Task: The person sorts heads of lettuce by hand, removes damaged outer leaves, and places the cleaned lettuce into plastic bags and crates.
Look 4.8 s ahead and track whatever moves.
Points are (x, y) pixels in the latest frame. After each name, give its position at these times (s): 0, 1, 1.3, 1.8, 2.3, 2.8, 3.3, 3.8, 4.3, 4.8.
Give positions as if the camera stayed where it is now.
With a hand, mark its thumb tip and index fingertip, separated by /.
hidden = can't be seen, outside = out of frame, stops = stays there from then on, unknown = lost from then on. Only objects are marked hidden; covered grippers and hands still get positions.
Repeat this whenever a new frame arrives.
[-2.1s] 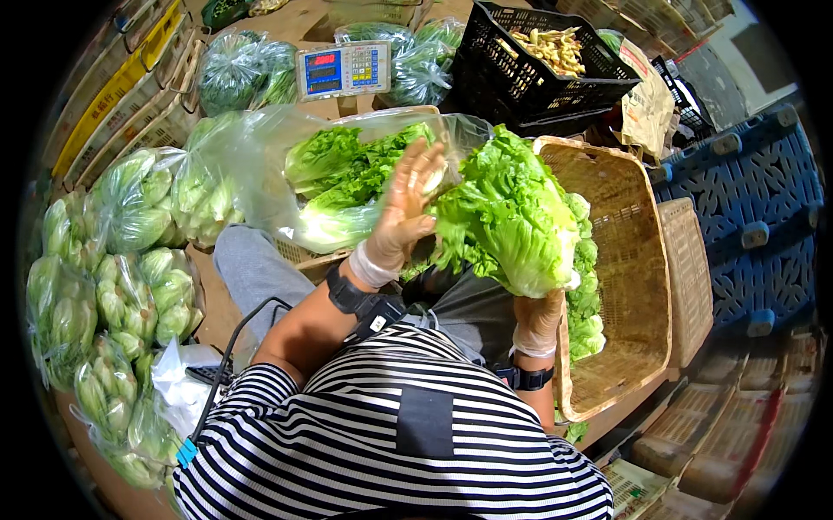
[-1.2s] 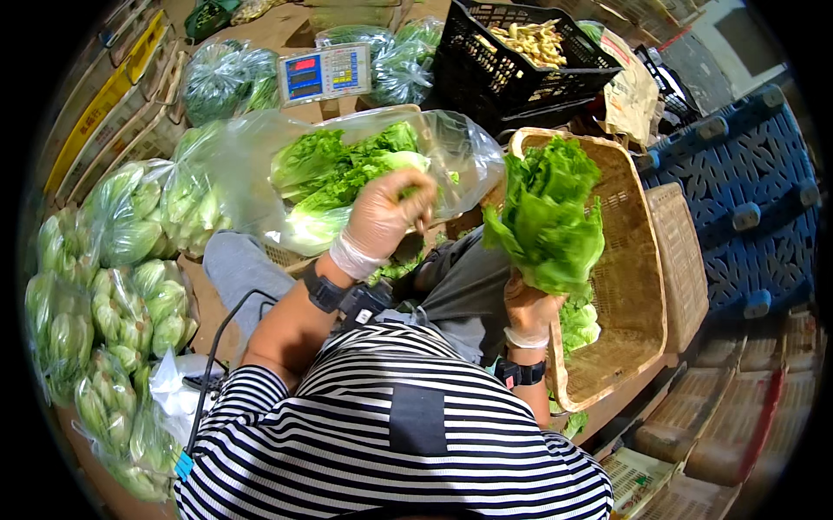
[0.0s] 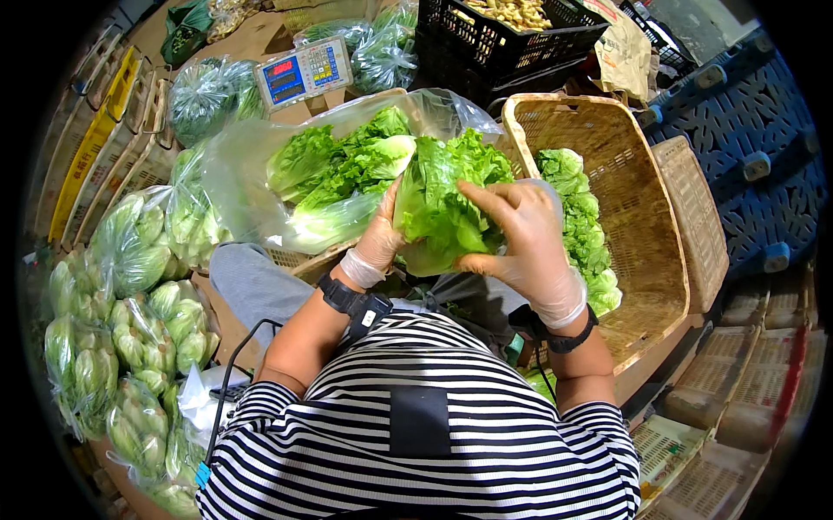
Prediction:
large green lettuce head: (449, 201) (453, 209) (459, 212) (458, 220) (459, 235) (466, 228) (385, 192) (322, 206) (328, 208) (349, 205)
left hand: (432, 222)/(422, 173) (428, 247)/(414, 182) (433, 245)/(421, 179) (413, 232)/(418, 193) (401, 241)/(427, 220) (420, 221)/(439, 213) (272, 198)/(257, 179) (301, 203)/(304, 203) (299, 209)/(308, 207) (305, 214)/(325, 182)
right hand: (466, 255)/(472, 185) (486, 247)/(484, 225) (492, 249)/(496, 231) (568, 228)/(566, 214) (560, 216)/(558, 215) (570, 358)/(582, 287) (411, 187)/(414, 136) (340, 212)/(327, 182) (308, 203)/(321, 171) (380, 200)/(367, 174)

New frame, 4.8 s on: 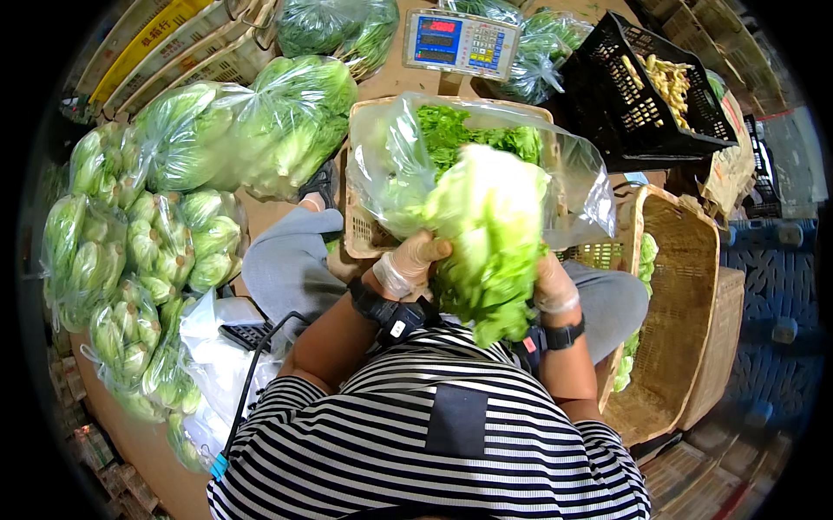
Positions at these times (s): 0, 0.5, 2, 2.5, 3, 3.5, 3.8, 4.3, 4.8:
large green lettuce head: (489, 240) (521, 326) (540, 241) (510, 161) (534, 172) (419, 166) (419, 172) (430, 166) (430, 166)
open clear plastic bag: (475, 162) (475, 162) (475, 162) (444, 172) (452, 172) (434, 171) (438, 175) (451, 178) (441, 162)
left hand: (455, 242)/(468, 196) (493, 327)/(522, 277) (449, 216)/(424, 179) (380, 165)/(386, 173) (435, 177)/(428, 162) (254, 166)/(322, 143) (230, 198)/(322, 124) (249, 164)/(309, 115) (265, 100)/(254, 82)
right hand: (526, 255)/(508, 206) (549, 275)/(546, 258) (562, 275)/(556, 227) (524, 189)/(539, 105) (553, 195)/(566, 148) (456, 187)/(415, 130) (412, 206)/(381, 190) (492, 277)/(504, 263) (677, 375)/(671, 368)

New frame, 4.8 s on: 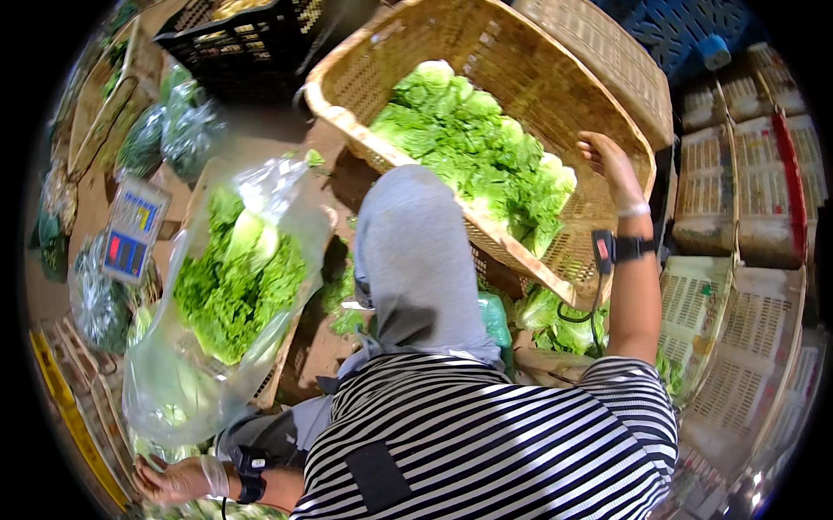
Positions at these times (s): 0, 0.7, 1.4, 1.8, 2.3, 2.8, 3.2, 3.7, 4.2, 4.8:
green lettuce head: (504, 201) (502, 195) (508, 173) (535, 159) (345, 276) (297, 283) (292, 270) (283, 267) (275, 268) (346, 334)
loose green lettuce leaf: hidden hidden hidden hidden hidden hidden hidden (370, 257) (725, 199) hidden
left hand: (140, 466)/(130, 462) (197, 322)/(185, 305) (200, 331)/(196, 320) (215, 326)/(214, 310) (322, 277)/(352, 223) (277, 295)/(310, 236) (244, 323)/(281, 230) (294, 342)/(318, 250) (255, 321)/(307, 227) (294, 338)/(368, 321)
right hand: (592, 135)/(581, 134) (465, 234)/(457, 229) (520, 174)/(529, 158) (575, 164)/(567, 155) (473, 245)/(443, 231) (445, 266)/(453, 248) (719, 388)/(722, 398) (424, 278)/(423, 231) (576, 233)/(578, 198) (387, 369)/(325, 354)

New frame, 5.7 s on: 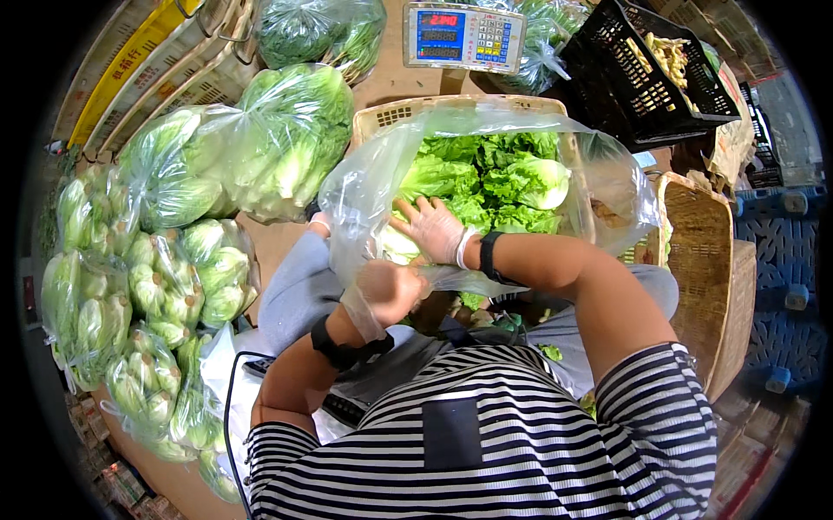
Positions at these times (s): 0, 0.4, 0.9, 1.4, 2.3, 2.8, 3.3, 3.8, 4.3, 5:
frilly green lettuce head: (656, 302) (656, 302) (656, 302) (622, 282) (715, 314) (656, 301) (651, 298) (641, 281) (623, 268) (680, 320)
left hand: (411, 289)/(410, 289) (429, 265)/(430, 242) (529, 277)/(550, 252) (537, 288)/(551, 265) (616, 300)/(609, 264) (611, 301)/(634, 273) (584, 256)/(612, 256) (586, 269)/(596, 254) (573, 259)/(584, 249) (647, 328)/(645, 257)
right hand: (419, 264)/(390, 214) (496, 267)/(494, 222) (652, 338)/(662, 327) (595, 306)/(584, 286) (691, 345)/(698, 329) (668, 352)/(651, 309) (654, 357)/(668, 309) (655, 326)/(657, 318) (702, 498)/(708, 498) (660, 348)/(685, 331)

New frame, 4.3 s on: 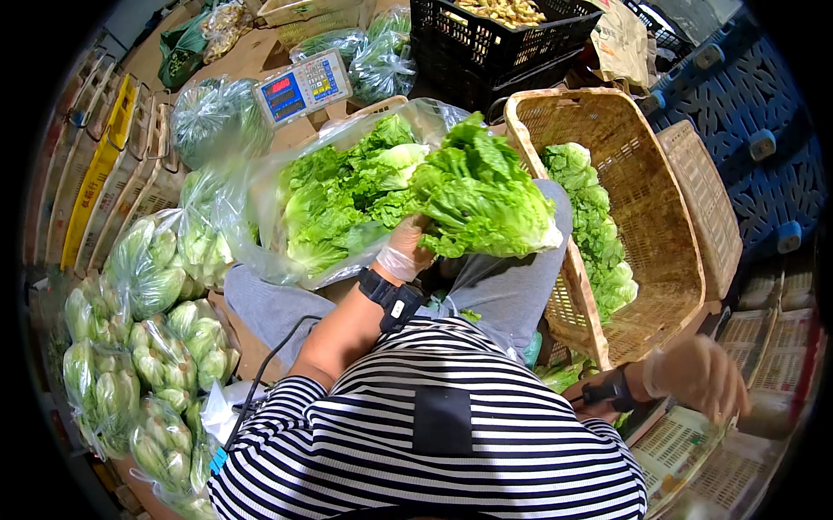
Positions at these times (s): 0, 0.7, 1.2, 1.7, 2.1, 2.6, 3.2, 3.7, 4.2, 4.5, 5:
frilly green lettuce head: (482, 195) (499, 193) (488, 199) (500, 204) (498, 208) (497, 206) (503, 203) (511, 182) (492, 203) (505, 211) (498, 196)
loose green lettuce leaf: hidden hidden hidden (558, 198) (728, 481) hidden hidden hidden hidden hidden hidden
left hand: (424, 211)/(443, 199) (477, 224)/(462, 167) (452, 193)/(451, 182) (462, 192)/(472, 195) (452, 194)/(461, 188) (485, 219)/(466, 188) (485, 218)/(473, 191) (500, 225)/(481, 190) (464, 195)/(476, 191) (469, 248)/(473, 187) (471, 213)/(466, 183)
right hand: (724, 401)/(732, 397) (523, 239)/(533, 205) (522, 253)/(550, 225) (562, 243)/(566, 222) (704, 429)/(743, 399) (563, 234)/(566, 234) (579, 275)/(591, 252) (564, 245)/(565, 231) (701, 400)/(712, 374) (573, 265)/(534, 238) (545, 239)/(518, 233)

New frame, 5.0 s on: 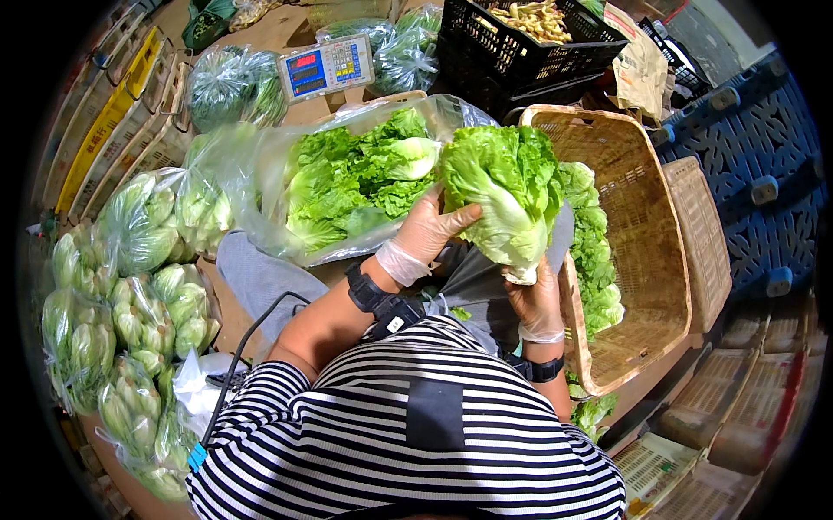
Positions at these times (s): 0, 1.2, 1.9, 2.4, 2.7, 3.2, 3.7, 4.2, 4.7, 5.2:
frilly green lettuce head: (505, 198) (459, 212) (473, 245) (442, 217) (346, 186) (391, 144) (386, 128) stops
small pale lettuce head: hidden hidden hidden hidden hidden hidden hidden (562, 159) (527, 187) (536, 182)
open clear plastic bag: (349, 179) (349, 179) (349, 179) (349, 179) (356, 182) (345, 167) (359, 151) (342, 190) (327, 191) (344, 182)
left hand: (481, 208)/(477, 180) (427, 205)/(460, 186) (427, 221)/(461, 163) (397, 220)/(408, 203) (313, 204)/(320, 196) (367, 139)/(368, 144) (353, 137)/(345, 140) (391, 143)/(388, 124) (324, 172)/(329, 163) (365, 179)/(366, 174)
right hand: (544, 246)/(519, 238) (536, 247)/(539, 237) (572, 260)/(539, 242) (516, 228)/(512, 208) (476, 147)/(499, 114) (461, 92)/(441, 86) (474, 86)/(455, 84) (404, 136)/(404, 128) (543, 192)/(542, 175) (541, 198)/(546, 175)

